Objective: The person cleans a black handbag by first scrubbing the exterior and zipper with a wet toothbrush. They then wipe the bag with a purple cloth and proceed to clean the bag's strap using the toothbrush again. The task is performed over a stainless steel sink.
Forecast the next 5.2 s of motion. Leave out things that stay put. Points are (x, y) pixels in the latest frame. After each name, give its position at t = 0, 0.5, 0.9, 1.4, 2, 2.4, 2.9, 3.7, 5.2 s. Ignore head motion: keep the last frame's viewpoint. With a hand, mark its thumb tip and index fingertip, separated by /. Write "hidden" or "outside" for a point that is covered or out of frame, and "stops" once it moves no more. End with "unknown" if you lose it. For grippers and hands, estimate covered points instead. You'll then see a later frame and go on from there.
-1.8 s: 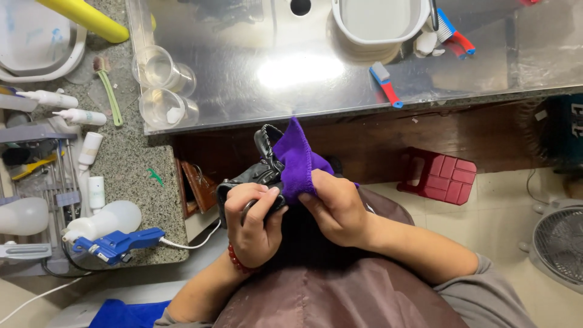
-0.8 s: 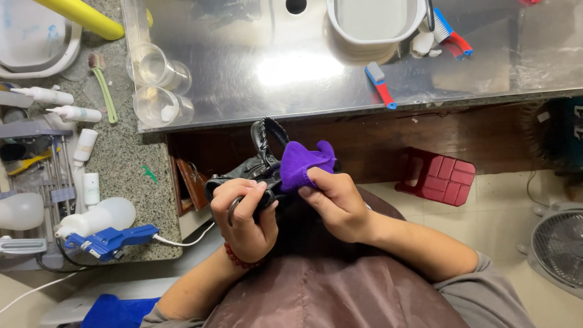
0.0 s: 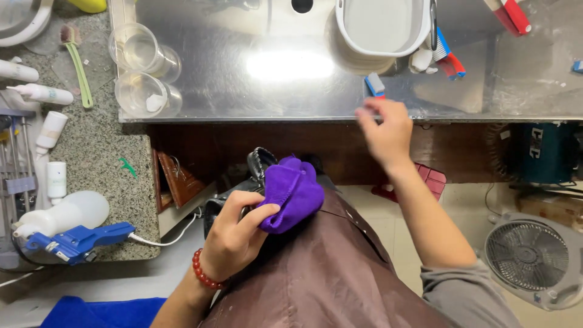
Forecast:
black leather handbag: (244, 190) (234, 190) (232, 191) (218, 200) (203, 199) (225, 191) (245, 196) (216, 216) (201, 246)
purple cloth: (291, 193) (271, 194) (265, 188) (261, 188) (254, 188) (272, 174) (307, 173) (274, 164) (275, 172)
red and blue scrub brush: (375, 89) (385, 98) (383, 118) (359, 96) (365, 93) (368, 97) stops
left hand: (265, 222)/(274, 205) (258, 221)/(258, 207) (254, 216)/(252, 202) (244, 220)/(239, 207) (230, 224)/(222, 210) (253, 212)/(242, 195) (278, 225)/(253, 223) (238, 251)/(202, 264) (118, 297)/(96, 297)
right hand: (358, 122)/(368, 109) (382, 113)/(390, 109) (376, 132)/(397, 124) (363, 111)/(371, 111) (353, 109)/(366, 108) (277, 210)/(266, 197) (311, 219)/(292, 208) (296, 200)/(289, 193) (278, 223)/(259, 197)

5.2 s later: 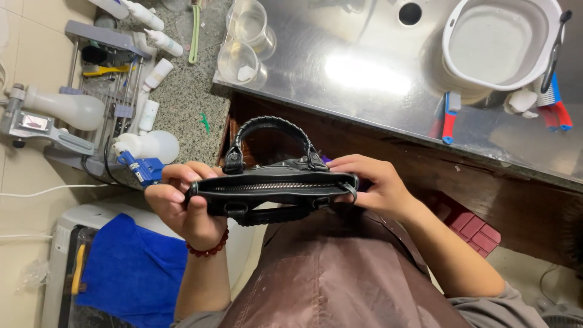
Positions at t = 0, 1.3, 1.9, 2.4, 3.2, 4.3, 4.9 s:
black leather handbag: (271, 189) (260, 274) outside outside (286, 252) (318, 213) (324, 211)
purple cloth: (325, 159) (346, 182) (200, 255) (155, 239) stops
black toothbrush: (554, 55) (554, 55) (554, 55) (554, 55) (554, 55) (554, 55) outside
left hand: (197, 200)/(178, 192) (280, 219)/(304, 201) outside (161, 319)/(171, 305) (341, 221)/(359, 204) (372, 169)/(378, 167) (369, 140)/(370, 141)
right hand: (342, 200)/(334, 168) (318, 210)/(308, 193) (49, 322)/(38, 325) outside/(130, 323) (378, 210)/(375, 208) (581, 76)/outside (552, 95)/(562, 95)

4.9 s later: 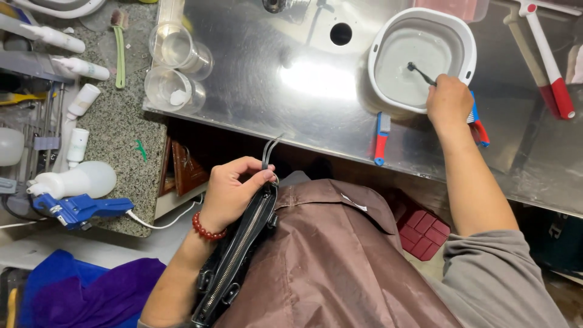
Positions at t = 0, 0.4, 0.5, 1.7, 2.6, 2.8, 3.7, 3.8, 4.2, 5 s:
black leather handbag: (237, 253) (236, 257) (238, 258) (235, 245) (230, 212) (238, 207) (243, 221) stops
black toothbrush: (424, 77) (442, 76) (460, 66) (353, 129) (291, 155) (348, 114) (321, 144) stops
left hand: (268, 173)/(270, 172) (267, 166)/(267, 169) (269, 168)/(270, 170) (272, 182)/(272, 182) (275, 106)/(277, 113) (292, 104)/(292, 112) (304, 105)/(308, 116) (304, 105)/(308, 116) (307, 101)/(311, 112) (306, 98)/(314, 107)
right hand: (431, 88)/(439, 86) (447, 94)/(453, 87) (459, 91)/(462, 88) (337, 153)/(345, 151) (282, 158)/(279, 160) (345, 134)/(336, 133) (340, 147)/(336, 132) (342, 146)/(339, 131) (340, 149)/(336, 134) (347, 138)/(337, 123)

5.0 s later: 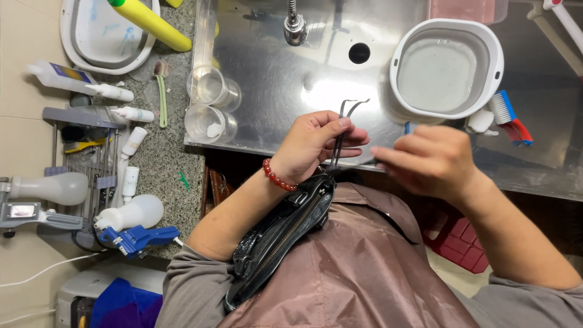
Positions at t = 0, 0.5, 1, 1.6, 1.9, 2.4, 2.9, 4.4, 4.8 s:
black toothbrush: (360, 166) (361, 161) (386, 130) (357, 129) (374, 160) (376, 135) (370, 137) (368, 130) (382, 119)
left hand: (344, 120)/(352, 128) (341, 115)/(351, 121) (338, 112)/(347, 116) (329, 113)/(371, 128) (339, 117)/(367, 121) (341, 121)/(370, 124) (338, 122)/(365, 125) (338, 142)/(360, 115) (345, 167)/(368, 113)
right hand: (385, 157)/(375, 142) (387, 146)/(378, 134) (388, 148)/(386, 135) (342, 160)/(339, 160) (385, 164)/(384, 150) (387, 148)/(393, 136) (382, 151)/(387, 138) (380, 136)/(386, 124) (392, 134)/(399, 118)

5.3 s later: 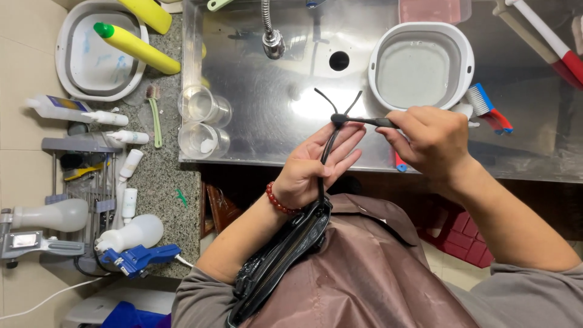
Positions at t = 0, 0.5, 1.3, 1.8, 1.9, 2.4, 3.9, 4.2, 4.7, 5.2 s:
black toothbrush: (367, 121) (357, 155) (377, 114) (350, 136) (351, 128) (365, 118) (357, 110) (363, 95) (361, 131) (367, 98)
left hand: (331, 176)/(349, 119) (331, 175)/(351, 119) (329, 157)/(340, 113) (308, 118)/(339, 102) (305, 122)/(340, 103) (337, 165)/(355, 110) (313, 102)/(349, 89) (325, 132)/(349, 91) (344, 147)/(358, 99) (348, 149)/(363, 103)
right hand: (379, 137)/(391, 129) (380, 148)/(387, 137) (385, 128)/(394, 119) (366, 143)/(373, 129) (368, 132)/(375, 118) (381, 125)/(387, 111) (370, 119)/(383, 105) (382, 103)/(393, 89) (381, 125)/(390, 108) (385, 111)/(398, 96)

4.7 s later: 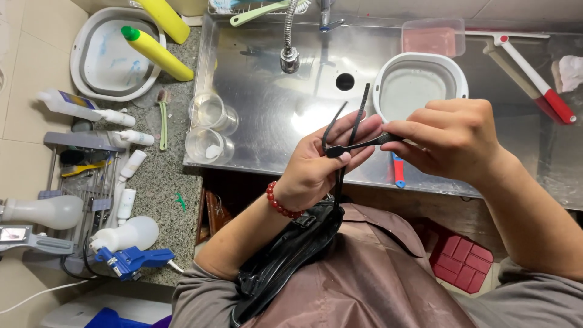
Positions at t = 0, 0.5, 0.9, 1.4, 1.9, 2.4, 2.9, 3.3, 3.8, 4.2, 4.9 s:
black leather handbag: (290, 257) (290, 257) (287, 254) (290, 258) (293, 253) (293, 250) (304, 253) (313, 257) stops
black toothbrush: (364, 144) (371, 113) (391, 93) (374, 150) (410, 105) (415, 121) (439, 108) (479, 93) (450, 121) (446, 118) (384, 146)
left hand: (347, 158)/(361, 113) (351, 161)/(366, 118) (344, 155)/(356, 114) (336, 129)/(354, 121) (363, 161)/(373, 120) (368, 167)/(381, 132) (340, 142)/(345, 119) (335, 137)/(338, 116) (337, 140)/(341, 113) (343, 138)/(340, 103) (341, 132)/(353, 99)
right hand: (383, 138)/(392, 123) (387, 126)/(399, 113) (407, 115)/(402, 116) (390, 154)/(402, 142) (415, 125)/(434, 122) (424, 130)/(432, 124) (446, 117)/(448, 115) (483, 106)/(486, 95) (458, 132)/(462, 126) (451, 135)/(451, 128) (364, 179)/(354, 176)

